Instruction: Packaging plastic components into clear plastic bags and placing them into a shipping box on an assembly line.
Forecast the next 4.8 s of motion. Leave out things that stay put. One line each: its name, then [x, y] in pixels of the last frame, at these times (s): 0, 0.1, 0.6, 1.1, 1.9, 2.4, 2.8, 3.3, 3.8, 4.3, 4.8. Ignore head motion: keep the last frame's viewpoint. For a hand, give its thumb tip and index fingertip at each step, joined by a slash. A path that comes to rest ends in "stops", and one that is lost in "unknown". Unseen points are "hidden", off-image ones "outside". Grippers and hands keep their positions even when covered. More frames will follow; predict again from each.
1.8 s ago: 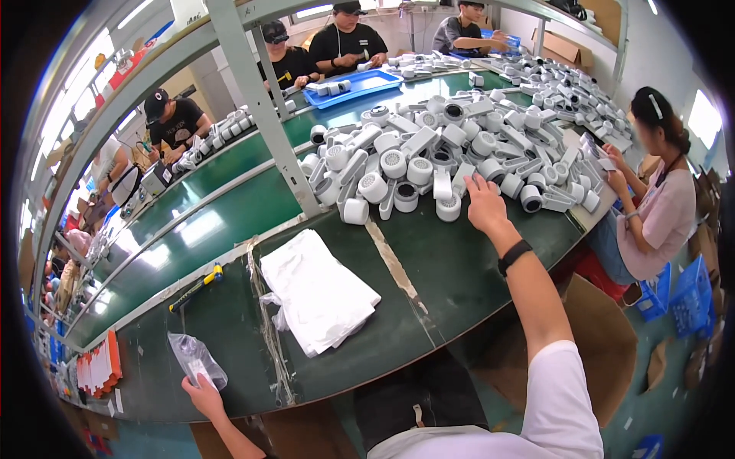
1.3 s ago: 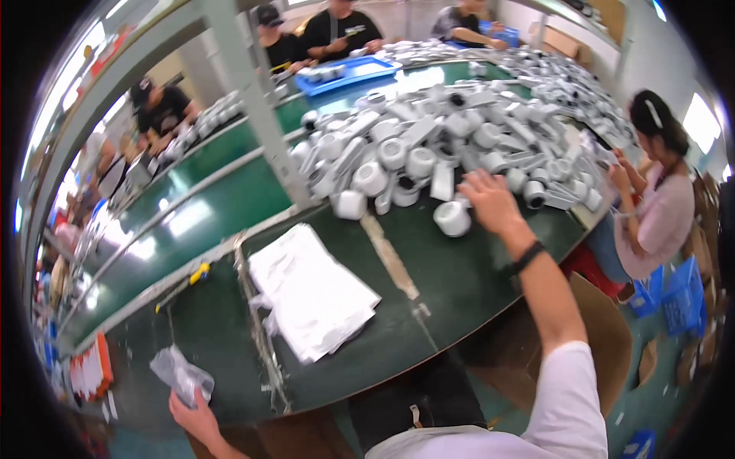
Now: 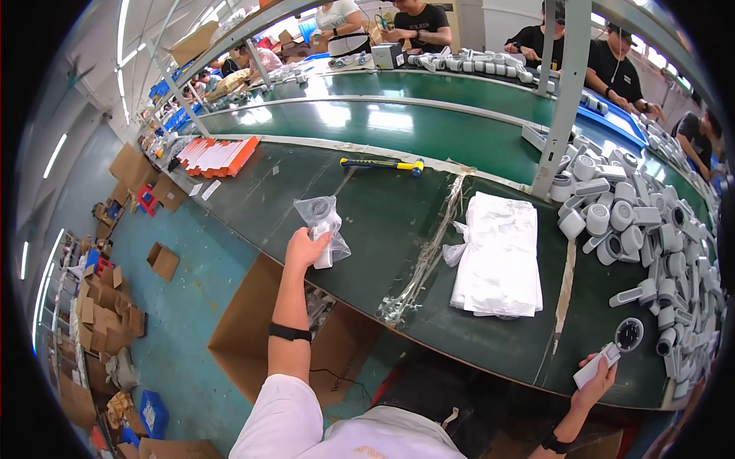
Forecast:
white handheld fan in clear bag: [323, 227] [324, 227] [326, 233] [320, 234] [320, 234] [322, 233] [322, 230] [324, 229] [329, 213] [336, 218] [336, 218]
left hand: [332, 237]/[309, 228] [333, 240]/[308, 231] [318, 261]/[312, 249] [298, 271]/[291, 259] [300, 272]/[291, 259] [316, 272]/[311, 263] [309, 267]/[307, 264] [315, 241]/[300, 235] [331, 236]/[313, 219] [423, 253]/[418, 233] [496, 296]/[494, 290]

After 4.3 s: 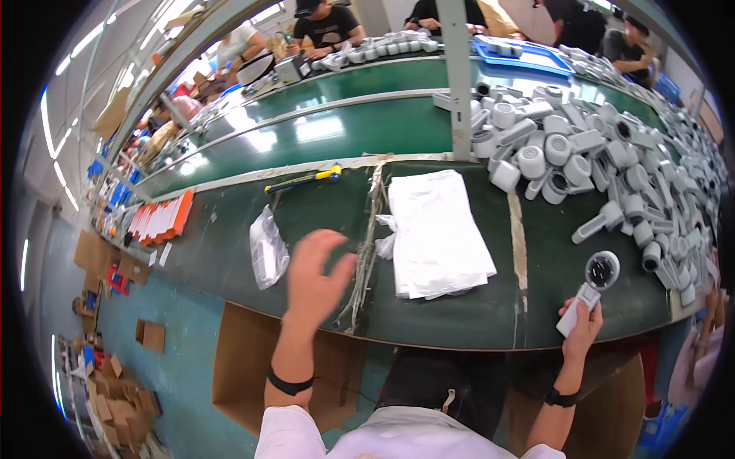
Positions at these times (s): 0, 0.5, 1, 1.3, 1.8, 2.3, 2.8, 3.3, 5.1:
white handheld fan: [590, 291] [593, 293] [570, 321] [527, 321] [505, 263] [542, 297] [488, 343] [520, 290] [482, 294]
clear plastic bag: [436, 234] [436, 234] [436, 234] [437, 233] [429, 238] [436, 241] [444, 240] [450, 250] [482, 296]
left hand: [346, 260]/[334, 243] [438, 276]/[435, 270] [438, 263]/[435, 256] [435, 264]/[433, 256] [441, 268]/[438, 266] [440, 268]/[440, 266] [451, 283]/[452, 279] [465, 292]/[464, 290] [467, 327]/[470, 322]
right hand: [580, 299]/[578, 289] [574, 299]/[574, 289] [534, 324]/[540, 309] [488, 326]/[496, 310] [474, 273]/[486, 266] [507, 316]/[519, 299] [485, 350]/[496, 292] [472, 300]/[494, 287] [470, 310]/[498, 274]

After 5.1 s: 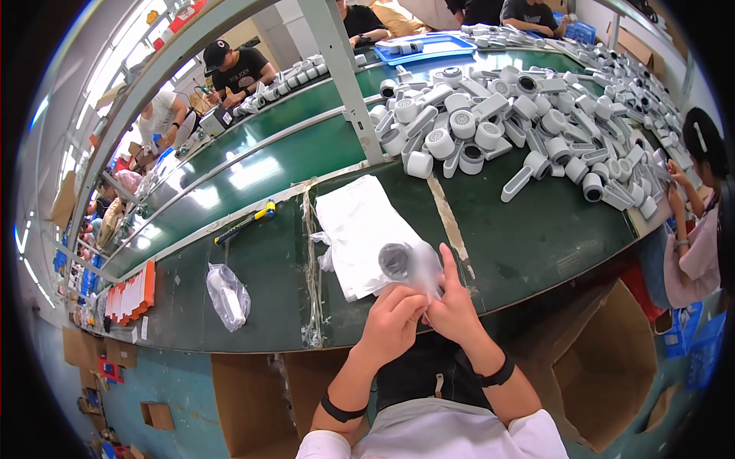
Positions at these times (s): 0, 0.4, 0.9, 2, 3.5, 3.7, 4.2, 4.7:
white handheld fan: [413, 270] [416, 263] [336, 283] [204, 300] stops
white handheld fan: [524, 177] [524, 177] [524, 177] [524, 177] [524, 177] [524, 177] [530, 181] [424, 309]
clear plastic bag: [417, 272] [417, 270] [348, 281] [204, 302] stops
left hand: [421, 306]/[421, 300] [383, 310]/[382, 292] [351, 297]/[364, 285] [213, 327]/[202, 324] [323, 305]/[318, 291] [374, 284]/[367, 273] [371, 267]/[368, 263] [375, 263]/[372, 255]
right hand: [422, 291]/[440, 252] [419, 272]/[423, 257] [407, 292]/[410, 278] [421, 308]/[423, 301] [478, 271]/[478, 263] [513, 194]/[529, 195] [531, 196]/[523, 193] [438, 331]/[438, 292]

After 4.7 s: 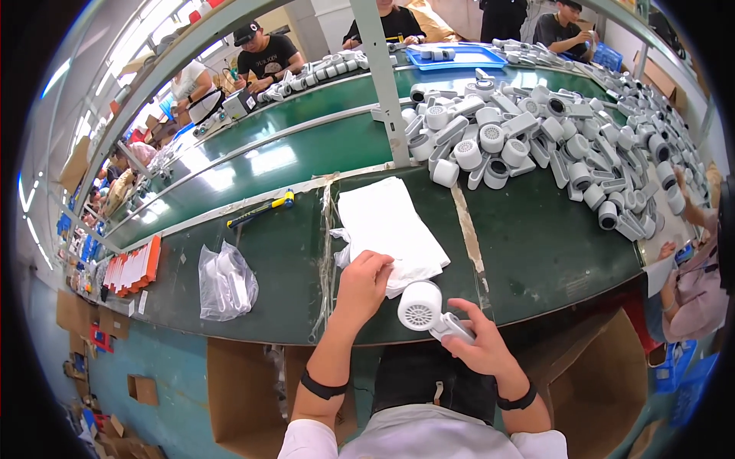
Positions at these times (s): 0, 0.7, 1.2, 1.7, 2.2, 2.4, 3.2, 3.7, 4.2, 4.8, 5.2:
white handheld fan: [438, 317] [423, 297] [419, 299] [429, 315] [422, 289] [430, 280] [441, 258] [431, 259] [417, 262] stops
clear plastic bag: [389, 236] [391, 238] [393, 236] [392, 236] [392, 244] [401, 246] [435, 256] [424, 253] [409, 250] [400, 249] [413, 258]
left hand: [394, 266]/[391, 257] [384, 263]/[384, 259] [383, 262]/[385, 259] [394, 260]/[395, 258] [387, 268]/[389, 265] [394, 270]/[393, 263] [430, 317]/[436, 310] [411, 294]/[405, 283] [377, 287]/[384, 283] [376, 278]/[371, 271] [403, 314]/[398, 308]
right hand: [448, 340]/[452, 302] [437, 321]/[439, 267] [432, 314]/[422, 273] [443, 331]/[440, 271] [429, 305]/[428, 271] [435, 298]/[440, 265] [442, 276]/[465, 244] [443, 264]/[431, 268] [432, 266]/[420, 269] [424, 268]/[417, 272] [425, 271]/[430, 260]

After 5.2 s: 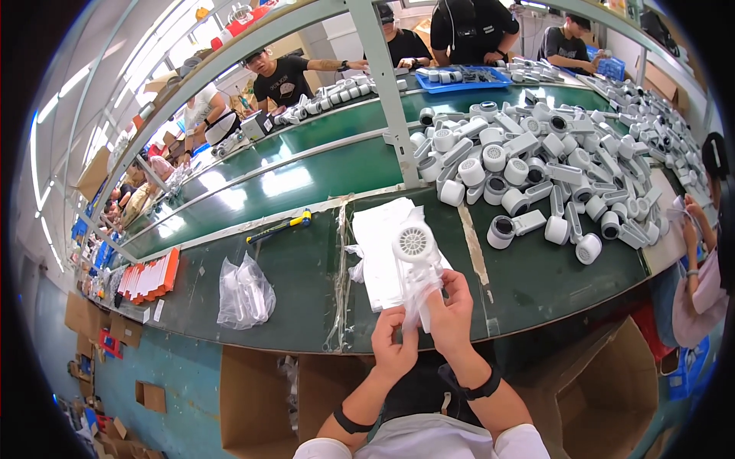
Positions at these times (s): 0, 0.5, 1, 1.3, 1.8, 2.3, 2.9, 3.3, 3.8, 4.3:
white handheld fan: [419, 270] [391, 288] [339, 295] [298, 300] [192, 323] [225, 303] [225, 295] stops
white handheld fan: [514, 227] [514, 227] [514, 227] [514, 227] [514, 227] [514, 227] [514, 227] [511, 230] [505, 237] [463, 305]
clear plastic bag: [418, 270] [392, 288] [345, 294] [306, 300] [196, 323] [225, 303] [224, 295] stops
left hand: [411, 324]/[406, 318] [369, 312]/[395, 285] [344, 315]/[345, 299] [304, 321]/[303, 305] [212, 331]/[204, 331] [230, 319]/[222, 312] [285, 304]/[284, 290] [407, 294]/[400, 285] [397, 274]/[394, 269] [401, 274]/[398, 266]
right hand: [430, 282]/[435, 273] [407, 303]/[412, 286] [392, 321]/[387, 311] [376, 338]/[372, 328] [417, 330]/[418, 326] [417, 333]/[420, 330] [460, 306]/[463, 298] [526, 239]/[520, 215] [511, 260]/[517, 238] [452, 322]/[453, 307]

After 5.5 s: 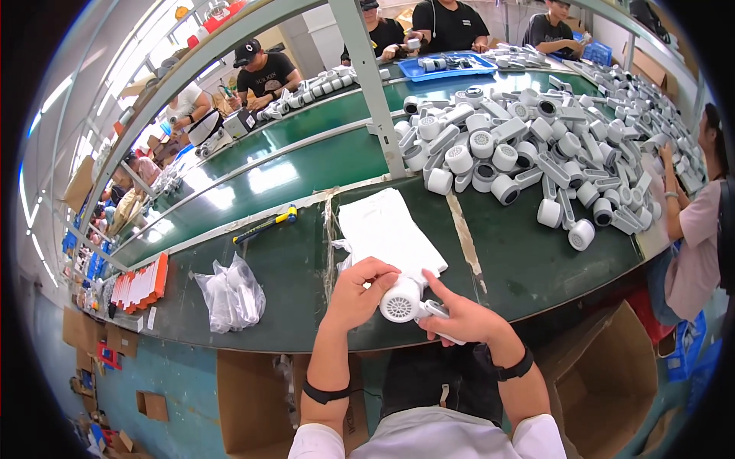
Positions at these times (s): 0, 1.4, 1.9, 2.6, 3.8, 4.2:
white handheld fan: [419, 308] [373, 263] [301, 271] [264, 286] stops
clear plastic bag: [389, 246] [379, 257] [307, 271] [267, 287] stops
left hand: [394, 276]/[395, 272] [369, 282]/[381, 270] [307, 292]/[303, 284] [267, 315]/[252, 304] [258, 319]/[248, 316] [260, 330]/[250, 323]
right hand: [424, 323]/[429, 277] [425, 282]/[425, 271] [411, 319]/[409, 308] [418, 320]/[419, 315] stops

